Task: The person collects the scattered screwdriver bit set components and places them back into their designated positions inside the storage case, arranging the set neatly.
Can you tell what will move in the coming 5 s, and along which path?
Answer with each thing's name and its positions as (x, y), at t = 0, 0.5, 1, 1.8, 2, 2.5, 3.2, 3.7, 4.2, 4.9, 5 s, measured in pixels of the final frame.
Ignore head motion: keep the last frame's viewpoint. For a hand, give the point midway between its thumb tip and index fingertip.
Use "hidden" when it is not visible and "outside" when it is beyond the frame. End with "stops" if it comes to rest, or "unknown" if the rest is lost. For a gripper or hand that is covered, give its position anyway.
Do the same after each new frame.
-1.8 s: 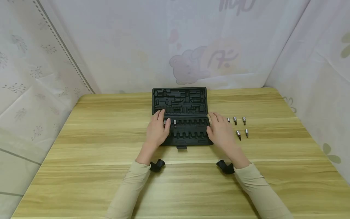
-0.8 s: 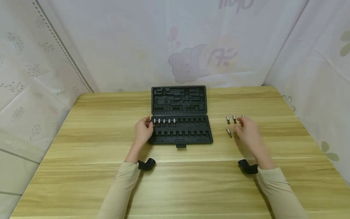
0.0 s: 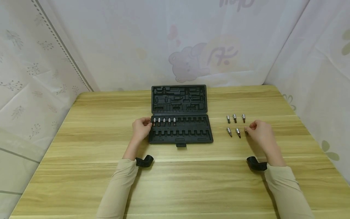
silver socket bit with black tip: (246, 131) (246, 132) (245, 132) (243, 130) (241, 129) (234, 127) (221, 125) (211, 124) (202, 122) (192, 121) (190, 121)
right hand: (255, 129) (255, 131) (255, 132) (250, 129) (249, 128) (241, 125) (229, 124) (218, 122) (209, 121) (199, 120) (197, 120)

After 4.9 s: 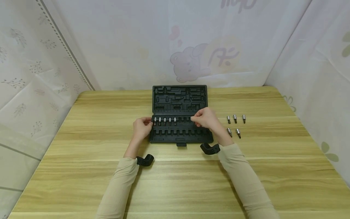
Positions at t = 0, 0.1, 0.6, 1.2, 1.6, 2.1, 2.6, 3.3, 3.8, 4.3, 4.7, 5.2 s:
silver socket bit with black tip: (192, 121) (191, 120) (183, 120) stops
right hand: (199, 120) (198, 120) (190, 119) (186, 121) (186, 120) (188, 120) (188, 120) (193, 118) (200, 117) (207, 117) (213, 117) (221, 119)

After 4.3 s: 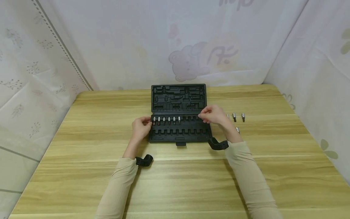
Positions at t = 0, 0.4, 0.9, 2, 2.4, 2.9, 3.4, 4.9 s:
right hand: (206, 116) (213, 116) (220, 118) (235, 121) (240, 123) (243, 126) (244, 129) (240, 126)

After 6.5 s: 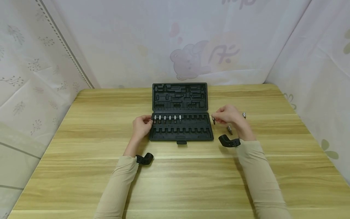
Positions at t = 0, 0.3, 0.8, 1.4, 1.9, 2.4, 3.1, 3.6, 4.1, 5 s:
silver socket bit with black tip: (214, 120) (209, 119) (204, 118) (196, 117) (189, 117) (185, 117) stops
right hand: (221, 118) (216, 117) (210, 116) (203, 116) (196, 114) (191, 114) (192, 117) (193, 116) stops

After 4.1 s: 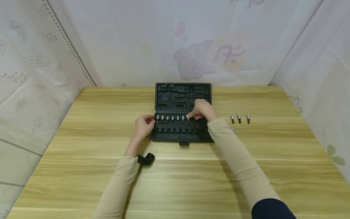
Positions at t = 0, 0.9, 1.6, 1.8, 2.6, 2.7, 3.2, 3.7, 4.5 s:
right hand: (198, 114) (196, 114) (196, 114) (196, 113) (195, 116) (195, 114) (198, 113) (204, 115) (218, 118)

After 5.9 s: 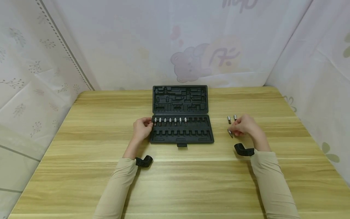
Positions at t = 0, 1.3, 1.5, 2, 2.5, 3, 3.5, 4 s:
silver socket bit with black tip: (230, 133) (226, 131) (223, 129) (216, 126) (208, 124) (201, 122) (198, 121) (192, 119)
right hand: (238, 131) (234, 129) (231, 127) (222, 124) (215, 122) (208, 120) (204, 118) (199, 117)

